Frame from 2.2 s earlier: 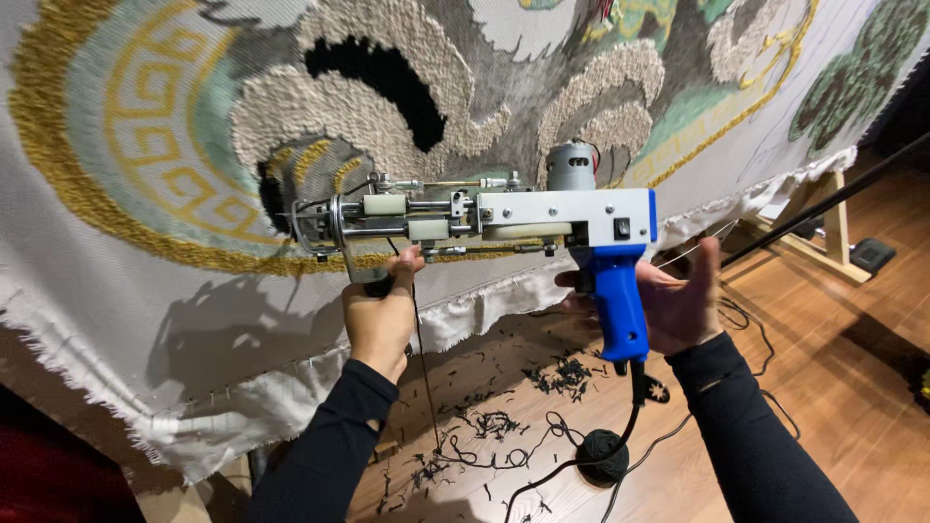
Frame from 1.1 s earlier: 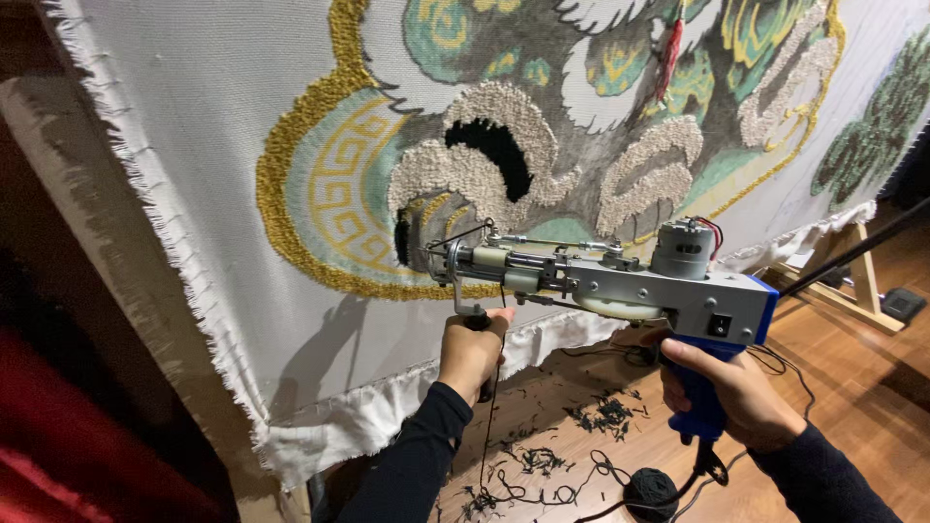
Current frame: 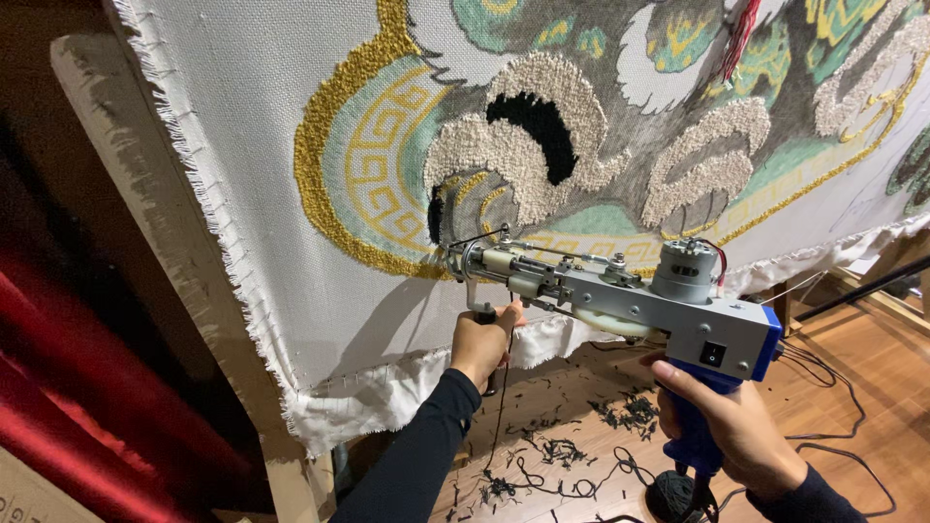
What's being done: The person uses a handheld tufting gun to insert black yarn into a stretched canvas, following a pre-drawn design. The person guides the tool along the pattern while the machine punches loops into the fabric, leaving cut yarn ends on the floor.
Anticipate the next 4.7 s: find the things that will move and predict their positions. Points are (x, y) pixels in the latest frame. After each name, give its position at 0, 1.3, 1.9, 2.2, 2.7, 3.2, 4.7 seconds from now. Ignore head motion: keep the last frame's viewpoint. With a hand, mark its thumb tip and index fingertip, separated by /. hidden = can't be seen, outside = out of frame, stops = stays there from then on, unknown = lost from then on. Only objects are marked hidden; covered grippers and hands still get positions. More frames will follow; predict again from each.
blue and silver tufting gun: (650, 309) (651, 306) (649, 303) (649, 303) (647, 300) (628, 295) (577, 297)
left hand: (518, 302)/(523, 321) (520, 301)/(522, 321) (519, 302)/(520, 322) (520, 299)/(520, 325) (518, 297)/(513, 328) (504, 291)/(502, 315) (480, 277)/(474, 304)
right hand: (663, 368)/(669, 396) (669, 367)/(672, 390) (666, 364)/(672, 393) (665, 363)/(669, 386) (663, 362)/(669, 386) (639, 358)/(644, 379) (577, 363)/(591, 402)

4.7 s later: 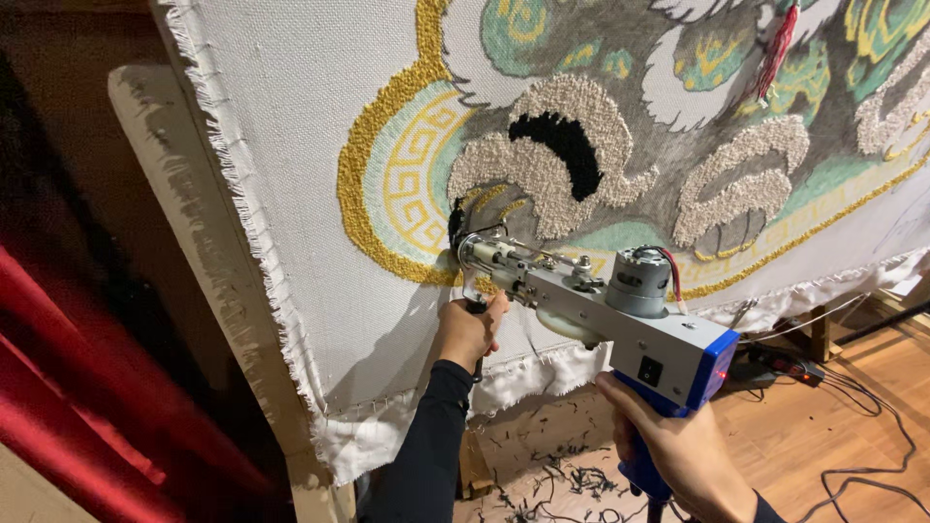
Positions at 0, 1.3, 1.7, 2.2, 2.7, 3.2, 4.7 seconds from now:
blue and silver tufting gun: (603, 315) (615, 294) (616, 290) (621, 291) (623, 287) (623, 288) (643, 283)
left hand: (505, 295)/(498, 321) (506, 272)/(496, 298) (503, 267)/(499, 287) (504, 262)/(494, 283) (507, 259)/(500, 278) (507, 264)/(504, 279) (519, 268)/(518, 263)
right hand: (605, 381)/(620, 421) (612, 366)/(622, 384) (613, 363)/(619, 378) (617, 360)/(620, 375) (621, 358)/(620, 369) (620, 356)/(619, 374) (649, 356)/(647, 371)

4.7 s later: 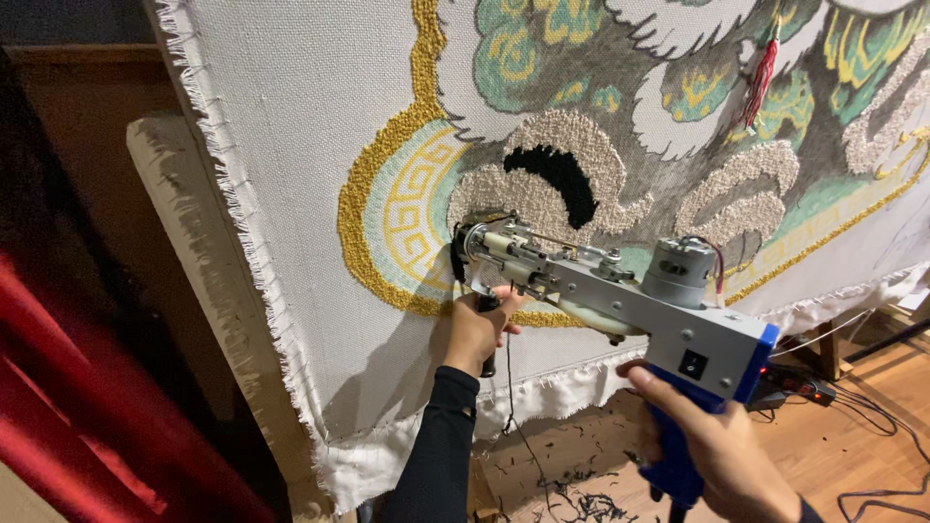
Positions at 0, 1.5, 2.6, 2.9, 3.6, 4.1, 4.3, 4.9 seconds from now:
blue and silver tufting gun: (636, 309) (679, 357) (672, 362) (672, 362) (658, 354) (616, 344) stops
left hand: (518, 296)/(518, 292) (549, 365)/(552, 376) (543, 370)/(538, 384) (545, 369)/(538, 384) (539, 360)/(531, 373) (525, 342)/(518, 349) (518, 335)/(513, 338) (512, 332)/(506, 342)
right hand: (643, 379)/(643, 395) (700, 420)/(703, 436) (694, 423)/(698, 442) (697, 425)/(700, 444) (677, 413)/(682, 439) (626, 408)/(636, 428) (617, 410)/(634, 439) (612, 408)/(623, 435)

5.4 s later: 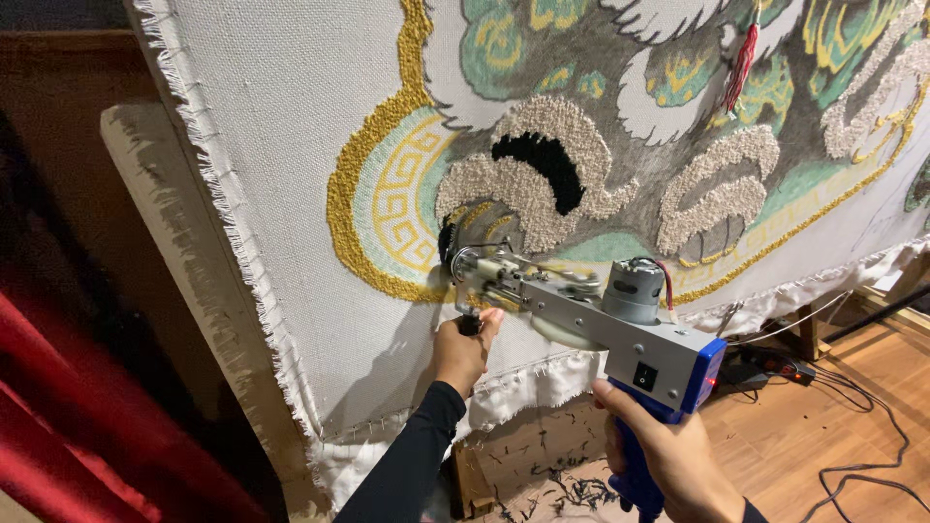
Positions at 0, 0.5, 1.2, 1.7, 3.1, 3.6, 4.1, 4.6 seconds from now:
blue and silver tufting gun: (599, 323) (604, 318) (609, 311) (614, 305) (624, 298) (699, 295) (759, 303) (826, 300)
left hand: (501, 311)/(497, 316) (501, 303)/(502, 311) (501, 295)/(498, 302) (504, 286)/(502, 296) (504, 280)/(504, 288) (569, 300)/(557, 293) (608, 315)/(625, 327) (640, 314)/(658, 327)
right hand: (604, 388)/(605, 406) (606, 380)/(609, 402) (608, 370)/(611, 391) (615, 371)/(614, 387) (622, 364)/(615, 382) (736, 372)/(733, 388) (828, 374)/(773, 381) (632, 429)/(628, 401)

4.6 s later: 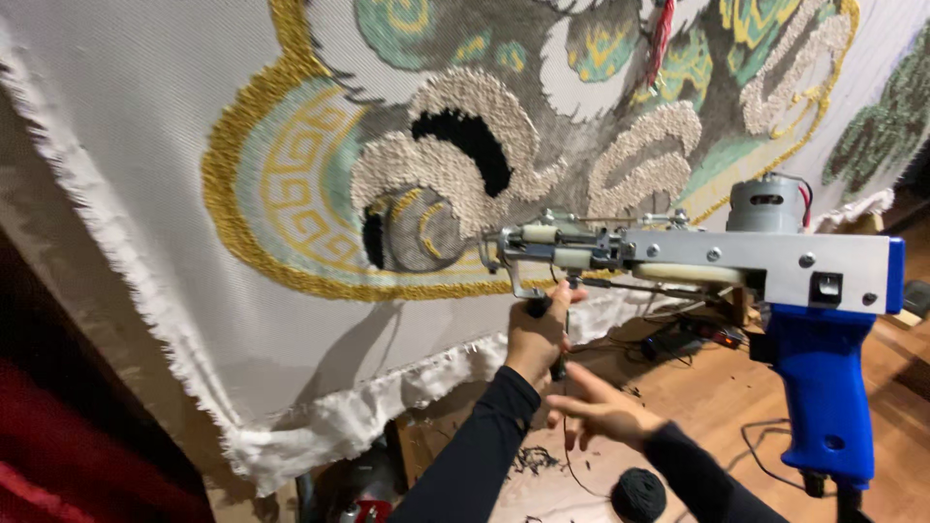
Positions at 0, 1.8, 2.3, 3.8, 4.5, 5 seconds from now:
blue and silver tufting gun: (727, 259) (621, 266) (603, 222) (601, 313) stops
left hand: (563, 285)/(582, 297) (465, 265)/(482, 264) (457, 256)/(470, 262) (481, 316)/(488, 335) (478, 317)/(486, 336) (474, 320)/(481, 336)
right hand: (567, 398)/(565, 372) (685, 219)/(674, 212) (710, 324)/(644, 289) (623, 361)/(626, 388) (619, 363)/(624, 393) (615, 364)/(621, 396)

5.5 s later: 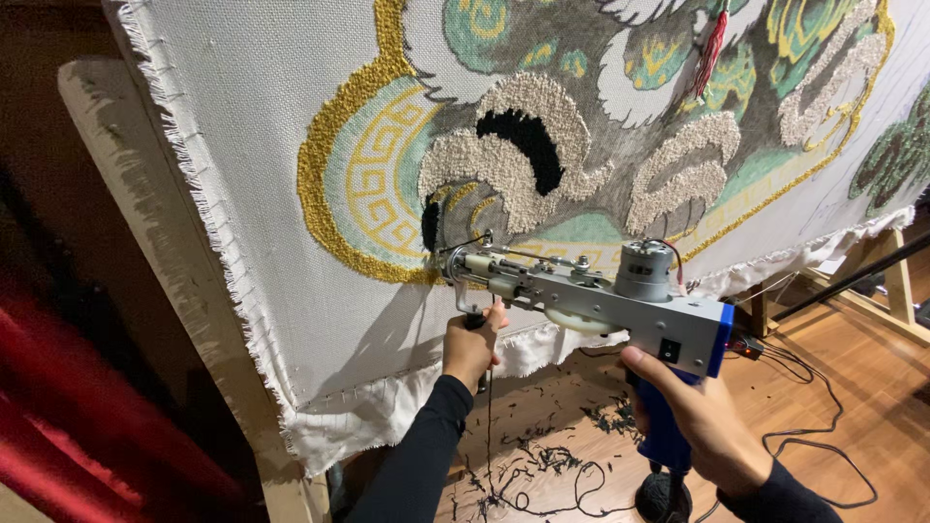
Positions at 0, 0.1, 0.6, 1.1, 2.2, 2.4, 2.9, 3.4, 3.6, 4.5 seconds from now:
blue and silver tufting gun: (613, 308) (606, 305) (572, 315) (565, 312) (574, 291) (573, 287) (575, 278) (578, 270) stops
left hand: (499, 304)/(503, 317) (495, 302)/(500, 316) (476, 300)/(477, 315) (469, 296)/(472, 309) (469, 271)/(467, 286) (468, 271)/(471, 287) (469, 262)/(465, 280) (468, 253)/(468, 271) (468, 250)/(467, 268) (469, 247)/(468, 257)
right hand: (632, 355)/(632, 371) (622, 355)/(625, 368) (577, 367)/(583, 382) (568, 362)/(569, 381) (572, 340)/(571, 364) (574, 342)/(575, 361) (576, 328)/(570, 356) (579, 325)/(570, 350) stops

